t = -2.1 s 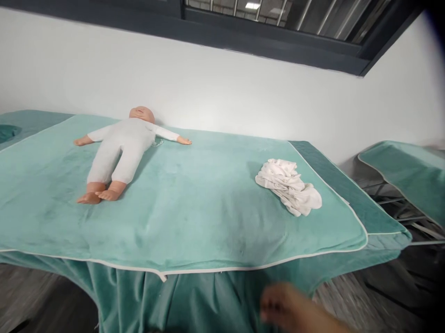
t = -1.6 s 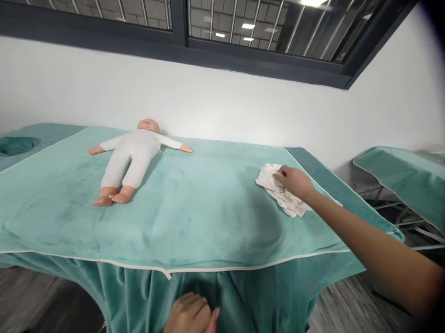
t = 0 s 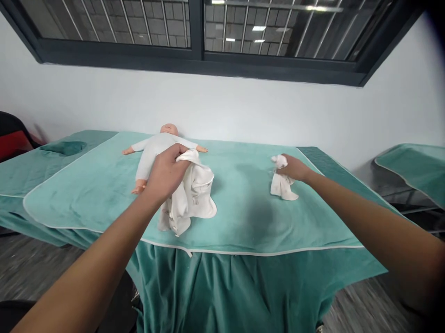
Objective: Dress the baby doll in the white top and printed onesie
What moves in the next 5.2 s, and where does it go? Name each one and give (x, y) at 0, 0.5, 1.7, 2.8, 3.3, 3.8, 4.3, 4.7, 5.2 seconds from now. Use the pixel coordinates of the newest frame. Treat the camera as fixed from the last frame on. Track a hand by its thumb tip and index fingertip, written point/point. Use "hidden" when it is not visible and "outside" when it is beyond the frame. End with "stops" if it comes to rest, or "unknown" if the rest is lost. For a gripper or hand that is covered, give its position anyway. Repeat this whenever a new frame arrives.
white long-sleeved baby top: (189, 192) (201, 194) (224, 181) (225, 182) (225, 185) (225, 183) (224, 179) (229, 179) (229, 181)
printed footed baby onesie pants: (282, 181) hidden (296, 189) stops
left hand: (194, 156)/(192, 162) (212, 163)/(210, 170) (188, 149)/(204, 139) (195, 160)/(194, 157) (213, 165)/(208, 158) (216, 161)/(208, 158) (224, 169)/(221, 164) stops

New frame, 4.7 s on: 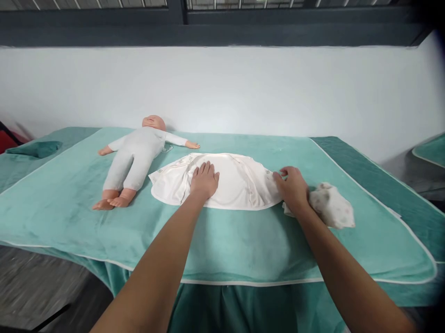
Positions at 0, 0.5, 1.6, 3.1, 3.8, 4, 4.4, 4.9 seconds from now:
left hand: (217, 173)/(213, 165) (217, 173)/(213, 165) (216, 173)/(214, 166) (215, 173)/(214, 166) (215, 206)/(214, 211) (211, 204)/(211, 211) (168, 185)/(167, 177) (164, 183)/(164, 177)
right hand: (274, 173)/(276, 172) (291, 168)/(293, 165) (290, 164)/(292, 166) (241, 171)/(240, 162) (206, 188)/(207, 175) (210, 202)/(206, 186) (247, 217)/(240, 210) (249, 211)/(248, 217)

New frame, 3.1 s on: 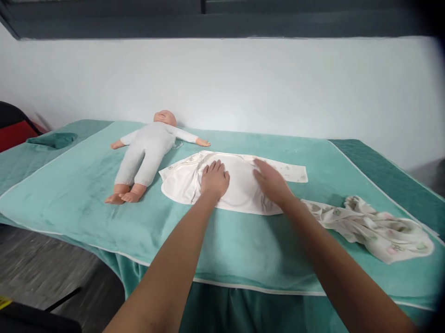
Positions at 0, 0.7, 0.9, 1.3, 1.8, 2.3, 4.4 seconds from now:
baby doll: (152, 144) (152, 144) (152, 144) (152, 144) (152, 144) (152, 144) (233, 178)
white long-sleeved baby top: (236, 184) (236, 184) (236, 184) (236, 184) (232, 184) (227, 185) (198, 185)
left hand: (226, 172)/(225, 165) (226, 207)/(224, 212) (222, 205)/(222, 212) (178, 181)/(177, 173) (174, 180)/(174, 173) (171, 188)/(180, 178) (223, 187)/(215, 173)
right hand: (254, 171)/(253, 162) (216, 187)/(217, 174) (220, 202)/(216, 185) (259, 220)/(251, 213) (261, 214)/(260, 220) (206, 189)/(210, 174) (233, 144)/(246, 137)

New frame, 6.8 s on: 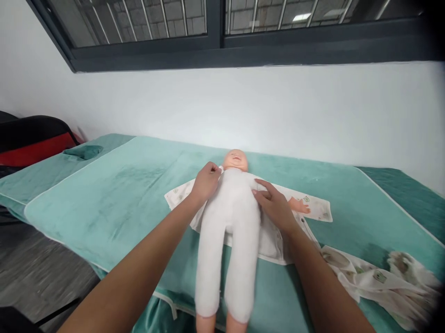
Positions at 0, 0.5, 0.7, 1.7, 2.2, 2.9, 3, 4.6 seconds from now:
white long-sleeved baby top: (268, 231) (223, 207) (223, 208) (222, 206) (224, 206) (268, 221) (270, 222) (279, 214)
left hand: (220, 169)/(218, 175) (217, 194)/(215, 202) (206, 227)/(202, 240) (160, 193)/(161, 179) (201, 243)/(203, 229) (224, 213)/(232, 208) (242, 207)/(249, 202) (274, 193)/(273, 179)
right hand: (256, 190)/(255, 182) (257, 190)/(254, 184) (257, 190)/(255, 185) (263, 188)/(260, 186) (283, 187)/(284, 188) (297, 187)/(296, 195) (298, 190)/(298, 200) (309, 181)/(295, 180)

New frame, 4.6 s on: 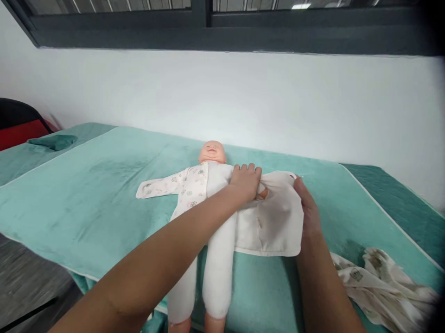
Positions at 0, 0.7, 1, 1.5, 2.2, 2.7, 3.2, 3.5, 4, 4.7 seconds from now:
baby doll: (210, 208) (212, 213) (212, 213) (212, 213) (212, 213) (212, 213) (210, 212) (211, 205) (216, 190) (205, 199)
white long-sleeved baby top: (257, 215) (219, 202) (216, 201) (214, 201) (211, 202) (216, 198) (206, 206) (208, 195) (216, 178) (209, 184)
left hand: (258, 191)/(258, 176) (217, 163)/(219, 164) (222, 173)/(224, 170) (214, 167)/(217, 166) (167, 194)/(168, 179) (142, 200)/(145, 184) (182, 208)/(187, 199) (195, 197)/(200, 185) (193, 179)/(195, 177) (159, 226)/(165, 224)
right hand: (290, 180)/(277, 178) (240, 227)/(230, 213) (225, 247)/(228, 232) (212, 249)/(213, 252) (239, 200)/(240, 208) (258, 275)/(259, 284) (242, 213)/(247, 216) (235, 195)/(231, 198) (262, 179)/(251, 177) (266, 287)/(270, 264)

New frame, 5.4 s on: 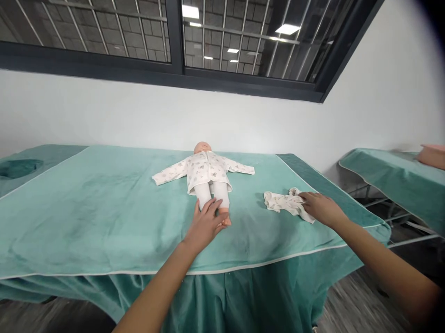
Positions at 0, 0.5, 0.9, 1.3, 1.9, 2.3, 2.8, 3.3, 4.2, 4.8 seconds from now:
printed footed baby onesie pants: (292, 203) (272, 199) (226, 194) (197, 245) (199, 219) (208, 256) (205, 225) (208, 243) (219, 240) (222, 228)
left hand: (224, 225)/(228, 216) (225, 197)/(226, 188) (219, 165)/(220, 170) (162, 166)/(166, 196) (204, 199)/(202, 189) (212, 194)/(222, 194) (204, 185)/(210, 177) (206, 202)/(212, 186) (222, 217)/(222, 215) (231, 205)/(231, 202)
right hand: (305, 204)/(299, 199) (278, 183)/(274, 178) (231, 169)/(220, 159) (217, 170)/(224, 176) (198, 174)/(210, 173) (221, 137)/(225, 158) (212, 206)/(206, 211) (212, 195)/(204, 203) (236, 217)/(234, 219) (236, 196)/(235, 200)

